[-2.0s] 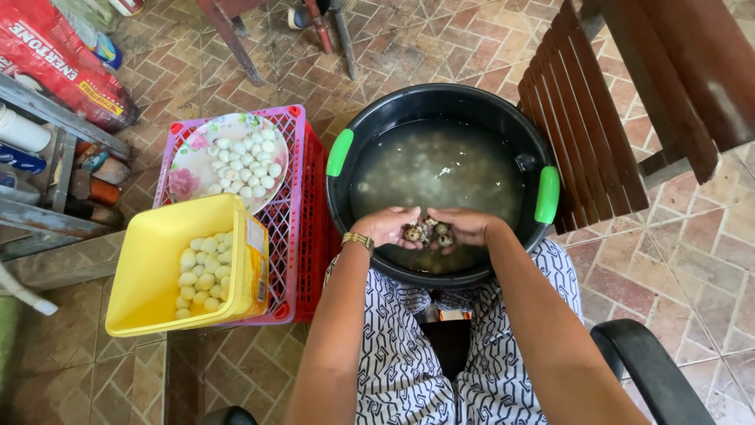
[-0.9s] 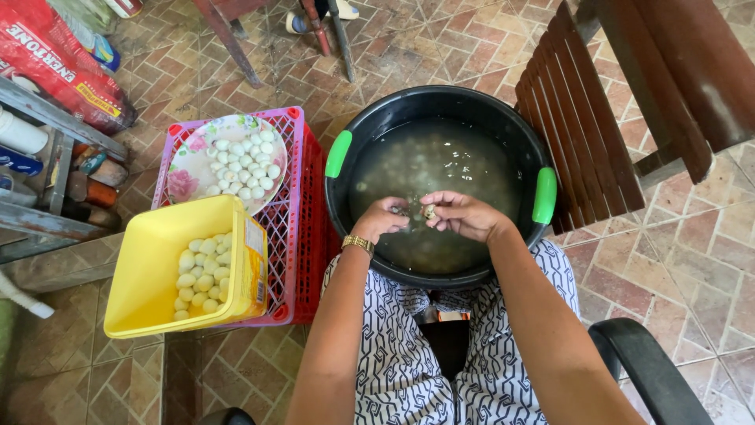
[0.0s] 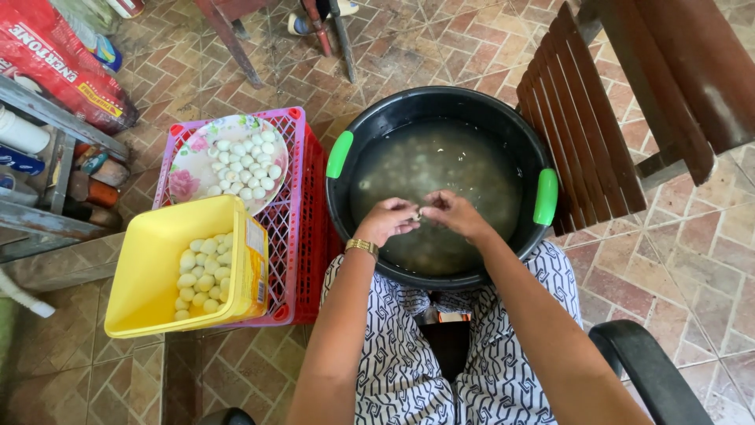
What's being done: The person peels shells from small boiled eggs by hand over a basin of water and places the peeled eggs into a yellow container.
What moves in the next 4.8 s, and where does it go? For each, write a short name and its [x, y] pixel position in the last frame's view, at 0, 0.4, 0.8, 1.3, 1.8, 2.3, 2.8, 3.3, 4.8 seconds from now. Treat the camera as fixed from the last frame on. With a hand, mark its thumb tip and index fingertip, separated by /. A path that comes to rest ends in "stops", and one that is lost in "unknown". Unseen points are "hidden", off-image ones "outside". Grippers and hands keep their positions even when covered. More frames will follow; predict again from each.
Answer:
small quail egg: [416, 216] [432, 217] [450, 218] [450, 211] [451, 203] [448, 183] [459, 178] [456, 165] [463, 170]
left hand: [418, 208]/[416, 205] [414, 225]/[412, 227] [411, 234]/[411, 237] [414, 229]/[417, 231] [453, 216]/[451, 191] [455, 192]/[447, 175] [464, 187]/[458, 171] [459, 172]/[457, 156] [470, 176]/[466, 158]
right hand: [421, 213]/[425, 201] [457, 230]/[454, 216] [446, 216]/[445, 208] [444, 263]/[445, 255] [454, 191]/[455, 194] [452, 185]/[456, 183] [467, 178]/[471, 182] [469, 162]/[469, 170] [474, 168]/[473, 170]

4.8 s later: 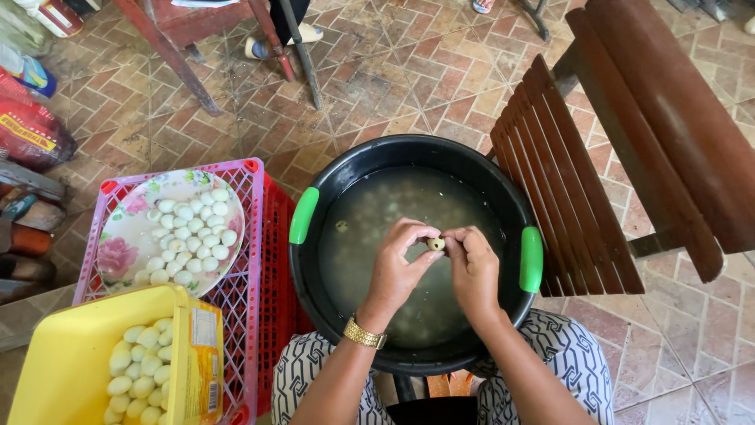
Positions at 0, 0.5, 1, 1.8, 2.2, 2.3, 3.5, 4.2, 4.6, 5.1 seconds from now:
small quail egg: [435, 243] [442, 238] [412, 222] [438, 238] [444, 238] [440, 235] [433, 238] [439, 237] [420, 227] [427, 232]
left hand: [443, 252]/[437, 234] [444, 247]/[437, 225] [406, 227]/[412, 209] [443, 244]/[438, 226] [438, 241]/[437, 224] [440, 241]/[438, 223] [443, 247]/[433, 226] [444, 245]/[438, 222] [417, 234]/[420, 213] [429, 237]/[427, 217]
right hand: [447, 238]/[445, 241] [462, 229]/[454, 242] [429, 314]/[423, 295] [447, 232]/[442, 238] [459, 230]/[453, 242] [459, 230]/[453, 242] [442, 234]/[440, 232] [455, 229]/[448, 239] [461, 273]/[461, 275] [443, 233]/[444, 220]

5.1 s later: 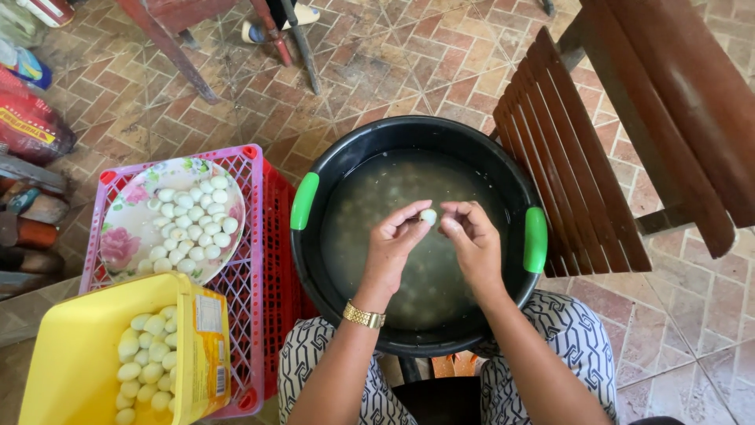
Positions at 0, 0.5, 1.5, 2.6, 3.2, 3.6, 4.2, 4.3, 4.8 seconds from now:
small quail egg: [428, 216] [436, 222] [437, 218] [414, 214] [436, 220] [442, 224] [437, 218] [433, 221] [422, 215]
left hand: [430, 222]/[428, 201] [446, 229]/[439, 207] [439, 227]/[433, 206] [417, 220]/[412, 200] [436, 226]/[433, 207] [446, 229]/[439, 213] [439, 226]/[434, 204] [437, 226]/[431, 207] [421, 217]/[421, 201]
right hand: [445, 217]/[445, 204] [448, 217]/[442, 219] [455, 212]/[449, 226] [426, 246]/[424, 235] [446, 219]/[444, 218] [453, 216]/[450, 224] [456, 217]/[452, 233] [450, 219]/[449, 232] [437, 228]/[449, 234]

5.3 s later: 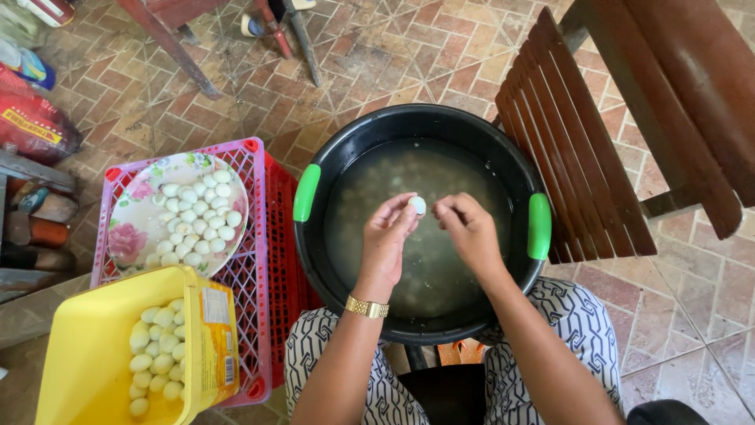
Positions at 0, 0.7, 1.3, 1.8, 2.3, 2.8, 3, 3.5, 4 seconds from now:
small quail egg: [416, 205] [431, 214] [435, 215] [425, 213] [410, 207] [428, 210] [429, 212] [436, 217] [412, 206]
left hand: [414, 206]/[412, 194] [438, 217]/[430, 202] [430, 214]/[429, 201] [425, 214]/[427, 198] [406, 207]/[410, 192] [427, 209]/[425, 195] [437, 219]/[428, 197] [444, 222]/[435, 203] [409, 209]/[410, 193]
right hand: [438, 206]/[434, 208] [441, 204]/[438, 207] [451, 205]/[445, 214] [448, 207]/[444, 215] [438, 280]/[444, 273] [435, 209]/[435, 203] [437, 210]/[435, 207] [446, 210]/[438, 213] [449, 233]/[461, 237]

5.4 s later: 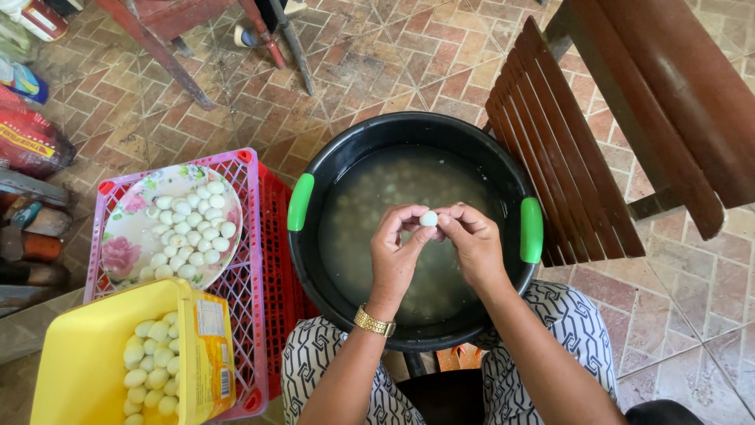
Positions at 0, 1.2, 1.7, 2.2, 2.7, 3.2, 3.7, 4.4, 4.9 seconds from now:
small quail egg: [428, 218] [433, 218] [423, 218] [407, 211] [413, 212] [426, 218] [433, 221] [416, 219] [407, 213]
left hand: [437, 225]/[426, 210] [432, 226]/[426, 205] [426, 225]/[419, 204] [407, 216]/[404, 196] [415, 217]/[408, 198] [432, 224]/[423, 205] [439, 227]/[432, 210] [414, 220]/[412, 203] [408, 216]/[401, 200]
right hand: [441, 215]/[437, 216] [448, 211]/[440, 219] [443, 216]/[437, 226] [461, 239]/[459, 240] [441, 213]/[437, 204] [436, 214]/[433, 214] [448, 214]/[441, 222] [436, 223]/[441, 224] [432, 215]/[431, 213]

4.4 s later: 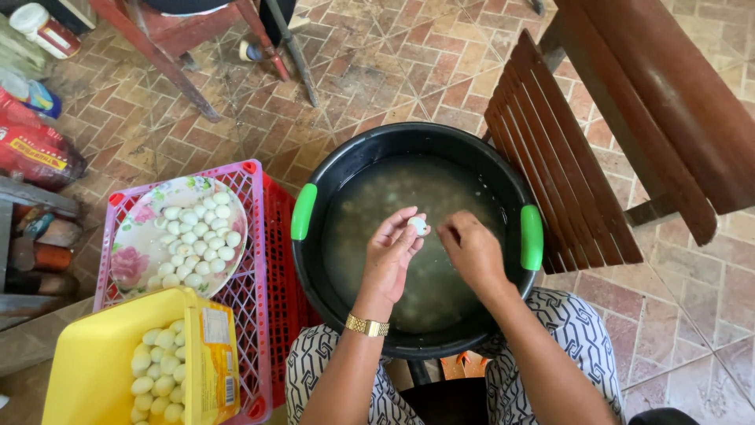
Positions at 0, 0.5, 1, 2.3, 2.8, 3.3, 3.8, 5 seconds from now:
left hand: [416, 227]/[413, 209] [409, 223]/[403, 207] [427, 231]/[418, 215] [414, 224]/[412, 205] [414, 229]/[409, 212] [430, 232]/[425, 215] stops
right hand: [437, 229]/[443, 230] [434, 221]/[433, 219] [431, 225]/[431, 222] [439, 223]/[444, 222] [437, 221]/[435, 217] [433, 225]/[433, 225] [443, 223]/[438, 229] [436, 225]/[431, 225]

